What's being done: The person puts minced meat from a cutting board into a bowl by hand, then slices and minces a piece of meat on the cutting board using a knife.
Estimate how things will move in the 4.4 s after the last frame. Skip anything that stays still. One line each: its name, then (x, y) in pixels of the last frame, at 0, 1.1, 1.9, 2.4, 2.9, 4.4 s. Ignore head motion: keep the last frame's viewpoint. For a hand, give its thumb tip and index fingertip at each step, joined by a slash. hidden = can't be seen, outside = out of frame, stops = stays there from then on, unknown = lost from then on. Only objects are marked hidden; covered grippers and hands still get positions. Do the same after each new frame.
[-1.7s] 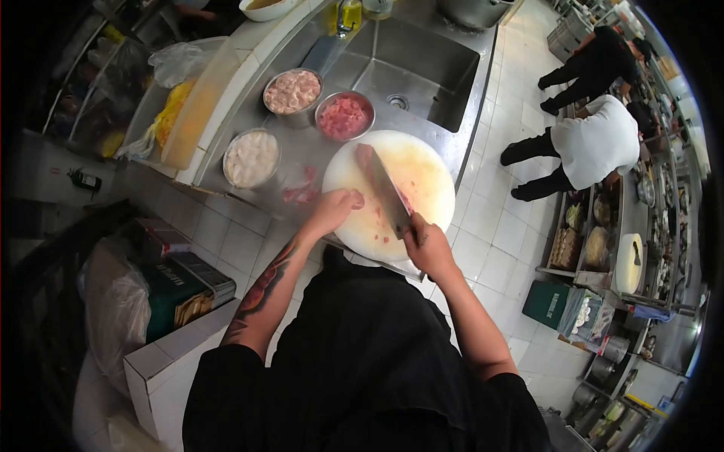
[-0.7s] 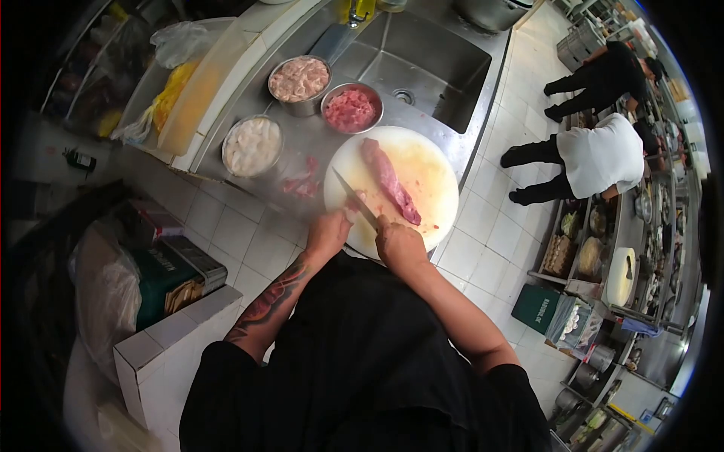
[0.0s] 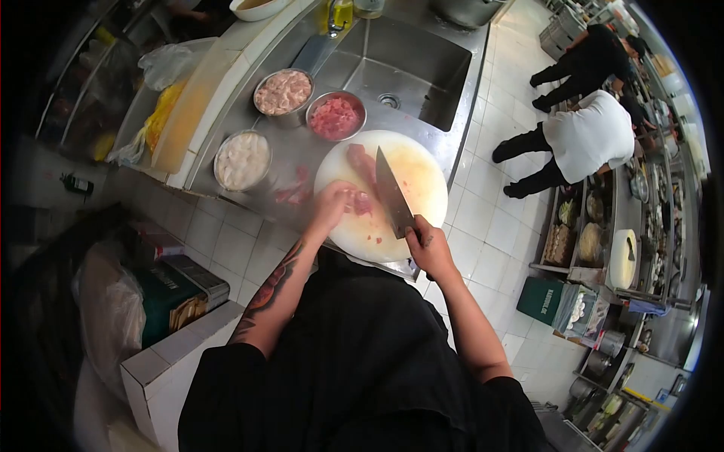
large kitchen knife: (395, 201) (404, 219) (398, 222) (376, 208) (361, 209) (417, 208)
small chunk of raw meat: (361, 202) (343, 200) (332, 188) (347, 205) (337, 212) (366, 201)
left hand: (346, 188)/(355, 186) (333, 202)/(335, 198) (335, 184)/(332, 181) (343, 195)/(343, 199) (323, 214)/(321, 215) (290, 208)/(291, 207)
right hand: (407, 228)/(414, 228) (417, 244)/(423, 247) (411, 249)/(417, 250) (390, 233)/(396, 232) (377, 231)/(382, 229) (421, 228)/(422, 231)

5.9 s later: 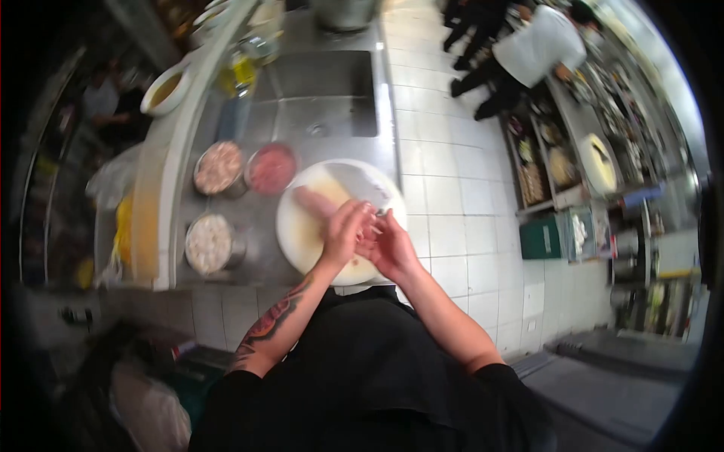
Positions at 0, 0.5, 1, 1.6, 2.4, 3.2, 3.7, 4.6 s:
large kitchen knife: (364, 186) (364, 186) (364, 186) (364, 186) (380, 194) (384, 216) (372, 203) (346, 203)
long strip of raw meat: (320, 206) (320, 206) (320, 206) (320, 206) (320, 206) (319, 212) (324, 225) (332, 239)
bunch of meat trimmings: (369, 231) (490, 250) hidden hidden hidden hidden hidden hidden
left hand: (361, 208)/(369, 206) (490, 261)/(504, 249) (430, 213)/(438, 204) (382, 250)/(388, 252) (335, 235)/(330, 225) (313, 225)/(308, 213) (321, 240)/(314, 222) (337, 248)/(334, 233)
right hand: (389, 208)/(362, 216) (496, 235)/(491, 235) (698, 271)/(699, 271) (455, 240)/(451, 243) (390, 223)/(390, 214) (399, 246)/(397, 241) (388, 231)/(391, 225) (369, 231)/(373, 223)

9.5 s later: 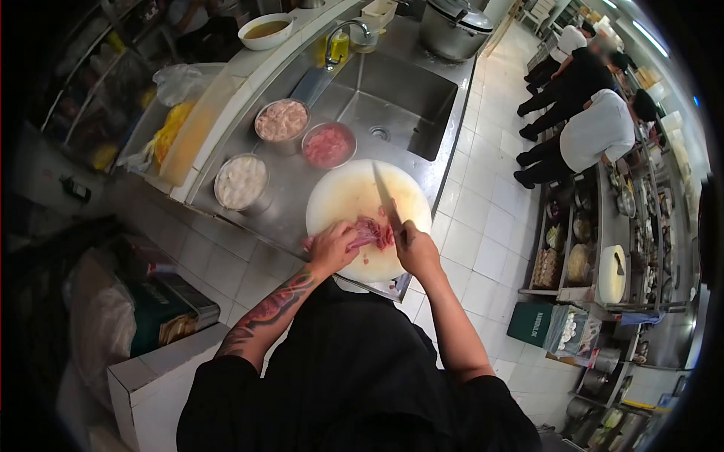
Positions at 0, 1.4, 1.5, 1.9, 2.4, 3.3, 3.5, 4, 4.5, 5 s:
large kitchen knife: (388, 203) (414, 214) (410, 220) (404, 211) (381, 204) (372, 212) (375, 204) (374, 204) (385, 204) (392, 199)
long strip of raw meat: (353, 235) (333, 240) (333, 240) (352, 234) (344, 236) stops
left hand: (355, 246)/(354, 236) (385, 240)/(386, 215) (385, 243)/(389, 220) (377, 237)/(374, 212) (366, 245)/(368, 220) (363, 243)/(360, 228) stops
right hand: (395, 230)/(404, 227) (412, 248)/(417, 249) (408, 248)/(414, 247) (410, 241)/(416, 237) (390, 232)/(397, 229) (384, 240)/(390, 234) (385, 239)/(392, 231) (383, 240)/(390, 231) (395, 232)/(401, 224) (397, 234)/(406, 226)

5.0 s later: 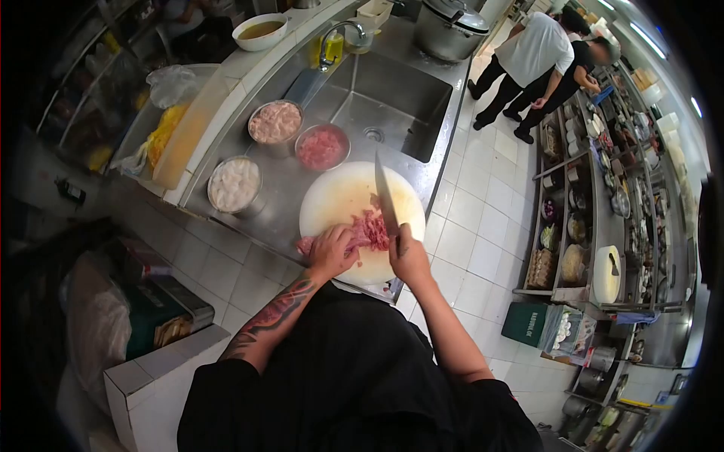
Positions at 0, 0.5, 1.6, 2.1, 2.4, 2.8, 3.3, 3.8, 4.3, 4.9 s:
large kitchen knife: (386, 201) (381, 212) (387, 210) (419, 214) (415, 223) (385, 209) (369, 213) (351, 222) stops
left hand: (355, 246)/(352, 234) (355, 246)/(352, 233) (358, 248)/(354, 234) (389, 238)/(382, 215) (391, 236)/(391, 215) (356, 250)/(353, 226) (356, 249)/(353, 226) (332, 257)/(331, 245) (334, 258)/(332, 246) (341, 255)/(334, 245)
right hand: (391, 237)/(399, 228) (390, 238)/(397, 233) (388, 243)/(398, 239) (416, 242)/(420, 250) (411, 250)/(417, 252) (391, 237)/(400, 232) (379, 247)/(387, 240) (367, 254)/(373, 248) (366, 248)/(372, 239) (365, 254)/(372, 249)

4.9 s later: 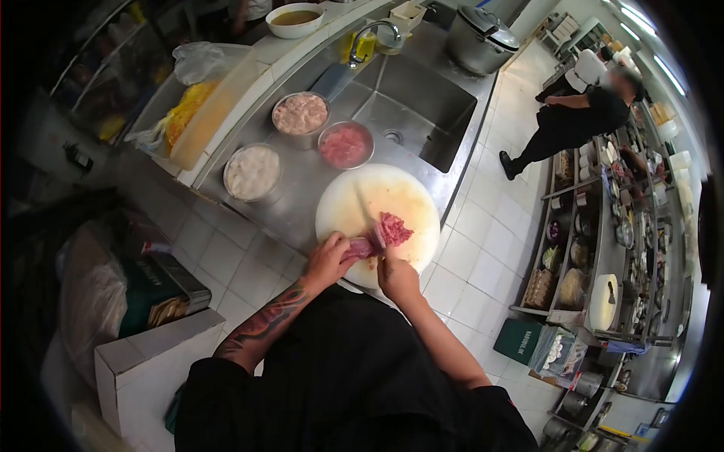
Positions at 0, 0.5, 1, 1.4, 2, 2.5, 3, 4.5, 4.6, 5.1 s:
large kitchen knife: (371, 220) (376, 214) (381, 213) (391, 218) (404, 221) (420, 224) (399, 197) (388, 211) (384, 210) (404, 199)
long strip of raw meat: (354, 247) (357, 247) (356, 247) (356, 247) (361, 234) (345, 242) (361, 238) stops
left hand: (355, 256)/(350, 245) (355, 256)/(346, 246) (356, 255)/(349, 244) (356, 254)/(347, 245) (378, 234)/(365, 224) (394, 230)/(395, 224) (377, 239)/(377, 228) (370, 245)/(367, 237) (371, 246)/(369, 234) (380, 238)/(384, 226)
right hand: (380, 258)/(387, 253) (383, 254)/(391, 249) (385, 252)/(394, 247) (398, 239)/(406, 233) (405, 253)/(414, 252) (418, 250)/(424, 253) (400, 233)/(408, 222) (394, 240)/(402, 228) (391, 244)/(398, 238) (401, 238)/(409, 230)

